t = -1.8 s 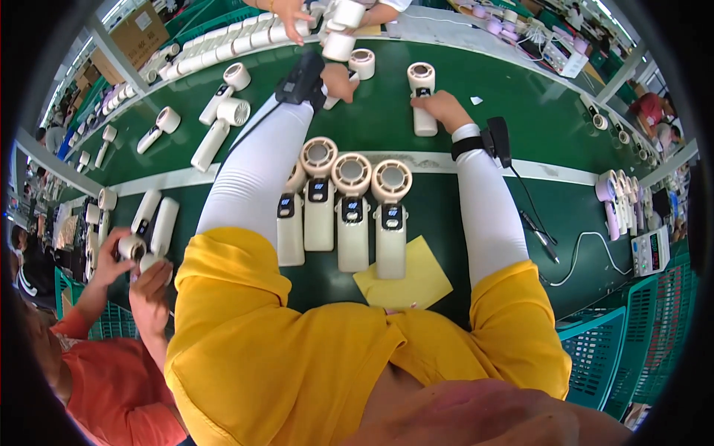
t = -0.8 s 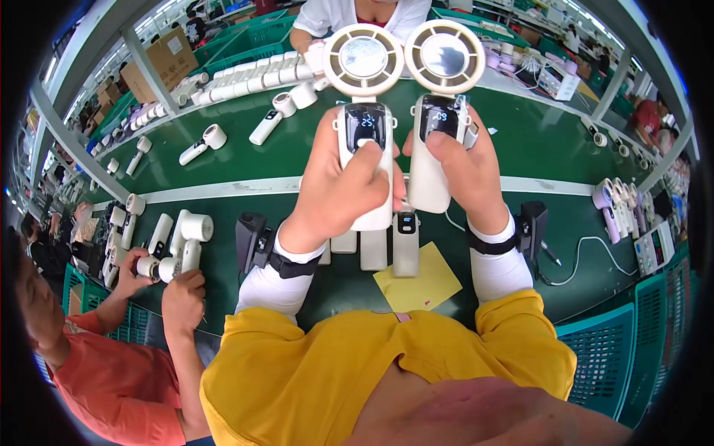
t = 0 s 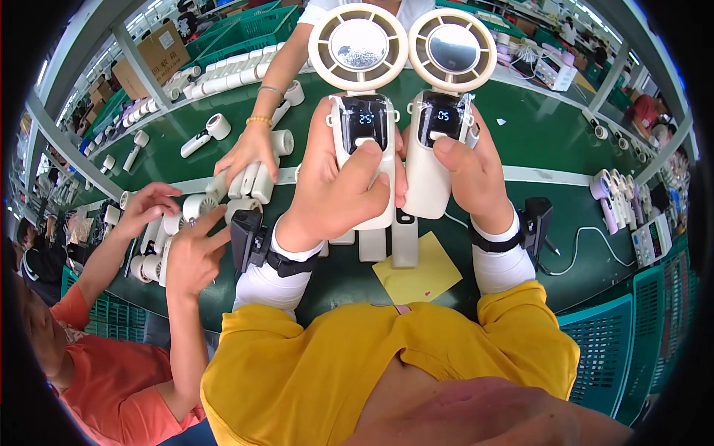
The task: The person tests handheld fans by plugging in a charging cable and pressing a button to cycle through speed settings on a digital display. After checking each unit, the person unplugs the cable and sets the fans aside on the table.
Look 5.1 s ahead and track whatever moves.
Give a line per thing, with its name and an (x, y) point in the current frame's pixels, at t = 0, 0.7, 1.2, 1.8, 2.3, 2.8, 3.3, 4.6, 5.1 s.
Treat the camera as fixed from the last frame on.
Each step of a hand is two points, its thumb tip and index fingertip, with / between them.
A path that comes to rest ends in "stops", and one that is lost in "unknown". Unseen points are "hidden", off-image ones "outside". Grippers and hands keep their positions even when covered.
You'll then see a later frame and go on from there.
left hand: (384, 162)/(371, 108) (384, 164)/(363, 98) (382, 166)/(364, 96) (382, 170)/(367, 97) (379, 173)/(362, 95) (377, 177)/(358, 94) (378, 174)/(358, 93) (369, 160)/(363, 81) (373, 177)/(368, 96)

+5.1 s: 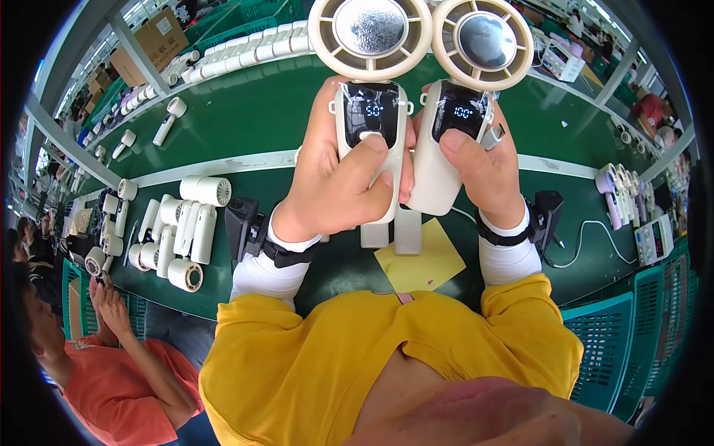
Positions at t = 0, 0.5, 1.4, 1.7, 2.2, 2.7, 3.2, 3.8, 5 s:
white handheld fan: (370, 107) (370, 108) (370, 108) (372, 107) (371, 110) (370, 109) (307, 108) (285, 157) (454, 159)
white handheld fan: (456, 109) (465, 109) (446, 109) (440, 108) (426, 116) (440, 108) (485, 110) (427, 184) (454, 219)
white charging cable: (582, 232) (582, 232) (582, 232) (582, 232) (582, 232) (582, 232) (582, 232) (467, 206) (484, 190)
left hand: (380, 163)/(377, 77) (379, 148)/(379, 76) (385, 163)/(376, 83) (386, 156)/(378, 81) (384, 153)/(380, 87) (385, 160)/(372, 77) (319, 122)/(322, 59) (253, 98)/(308, 70) (450, 168)/(464, 138)
right hand: (448, 136)/(435, 88) (443, 139)/(432, 85) (443, 134)/(433, 88) (441, 136)/(433, 85) (439, 140)/(430, 90) (440, 136)/(435, 83) (498, 99)/(483, 93) (433, 168)/(440, 174) (542, 99)/(499, 57)

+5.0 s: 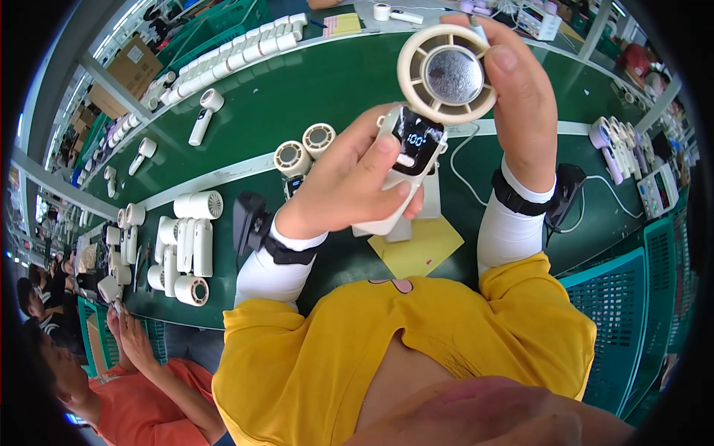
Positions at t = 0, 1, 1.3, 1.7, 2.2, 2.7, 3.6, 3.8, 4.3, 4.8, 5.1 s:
white handheld fan: (415, 136) (436, 116) (421, 137) (354, 134) (347, 384) (308, 376) (426, 130) (403, 143) (313, 161) (203, 371) (211, 180)
white charging cable: (457, 162) (509, 191) (594, 60) (614, 83) (571, 91) (541, 98) (558, 43) (543, 51) (494, 79) (454, 63) (395, 111)
left hand: (407, 147)/(428, 112) (430, 204)/(408, 136) (388, 181)/(412, 134) (263, 150)/(365, 148) (178, 407)/(164, 319) (185, 357)/(181, 273) (427, 201)/(403, 139) (416, 202)/(408, 144) (235, 277)/(308, 148) outside/(119, 389) (190, 175)/(258, 129)
right hand: (497, 53)/(447, 20) (516, 45)/(475, 29) (496, 69)/(473, 28) (488, 96)/(460, 28) (461, 110)/(446, 85) (445, 120)/(439, 94) (505, 62)/(468, 43) (509, 64)/(459, 45) (480, 110)/(435, 62) (446, 86)/(437, 83) (410, 123)/(393, 127)

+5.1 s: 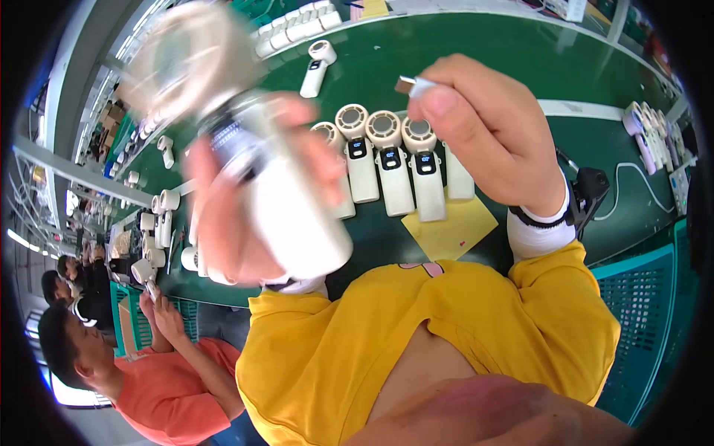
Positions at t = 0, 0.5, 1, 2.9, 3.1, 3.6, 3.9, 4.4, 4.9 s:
white handheld fan: (245, 151) (369, 126) (377, 107) (173, 364) (199, 316) (313, 80) (317, 91) stops
white handheld fan: (337, 173) (337, 173) (337, 173) (337, 173) (337, 173) (337, 173) (337, 173) (329, 171) (374, 57)
white charging cable: (418, 87) (433, 130) (427, 138) (484, 138) (497, 123) (499, 121) (500, 128) (506, 128) (498, 88)
left hand: (226, 148)/(290, 106) (346, 128)/(399, 85) (362, 112)/(391, 61) (202, 382)/(129, 309) (221, 334)/(172, 301) (319, 93)/(308, 88) (287, 104)/(283, 111) (339, 197)/(321, 191) (396, 103)/(392, 84)
right hand: (434, 99)/(420, 104) (434, 149)/(452, 170) (430, 143)/(440, 160) (519, 39)/(510, 72) (532, 52)/(522, 79) (597, 55)/(567, 57) (605, 50)/(572, 49) (622, 56)/(588, 55) (561, 17)/(518, 6)

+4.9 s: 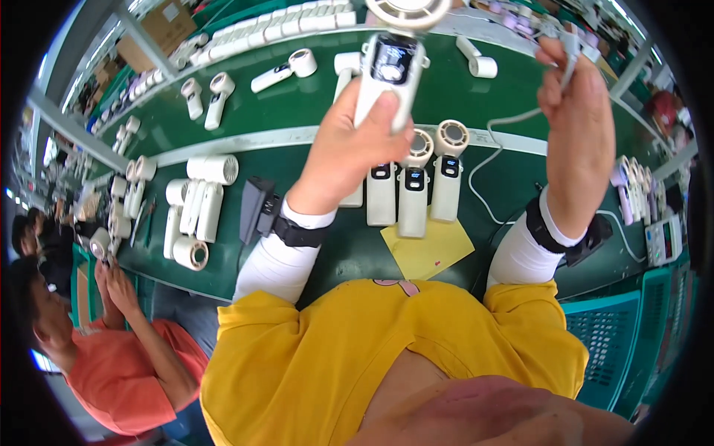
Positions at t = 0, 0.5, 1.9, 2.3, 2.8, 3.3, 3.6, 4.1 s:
white handheld fan: (392, 65) (421, 131) (219, 340) (145, 305) (347, 130) (384, 138) (402, 153) (375, 118)
white charging cable: (508, 120) (505, 47) (447, 97) (413, 81) (401, 110) (417, 178) (457, 194) (409, 144)
left hand: (403, 115)/(402, 95) (414, 181)/(405, 141) (209, 359)/(138, 277) (152, 361)/(89, 256) (328, 128)/(377, 105) (350, 164)/(394, 97) (349, 148)/(401, 118) (365, 168)/(375, 99)
right hand: (585, 68)/(544, 48) (536, 75)/(475, 39) (468, 100)/(458, 84) (431, 98)/(433, 96) (414, 123)/(414, 131) (428, 185)/(435, 193) (446, 158)/(451, 172) (411, 140)/(423, 157)

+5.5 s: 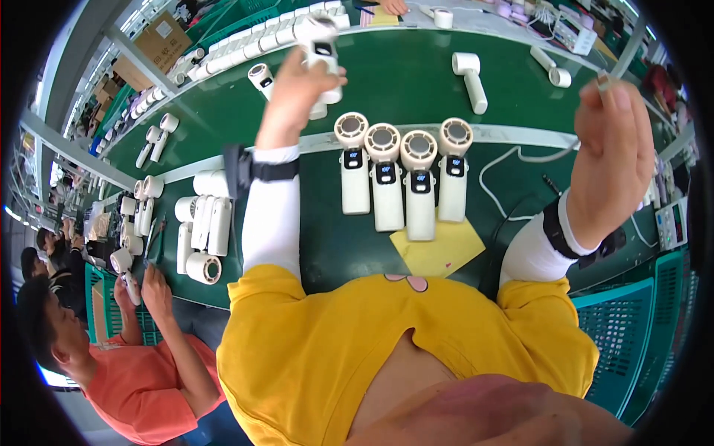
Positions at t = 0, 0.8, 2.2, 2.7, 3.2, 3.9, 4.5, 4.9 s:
white handheld fan: (321, 56) (446, 71) stops
white handheld fan: (354, 164) (354, 158) (459, 165) (162, 243) (216, 160) (386, 133) (376, 116) (356, 117)
white charging cable: (519, 154) (532, 158) (537, 108) (497, 151) (446, 92) (429, 144) (420, 158) (464, 180)
left hand: (337, 73)/(332, 49) (361, 168)/(348, 158) (462, 209)/(457, 145) (166, 297)/(143, 168) (198, 179)/(250, 114) (376, 133)/(405, 88) (390, 136)/(357, 62) (379, 144)/(376, 77)
right hand: (619, 93)/(594, 83) (650, 129)/(623, 101) (569, 177)/(535, 72) (552, 88)/(526, 64) (466, 101)/(460, 95) (434, 151)/(439, 158) (415, 123)/(417, 139) (431, 130)/(429, 138)

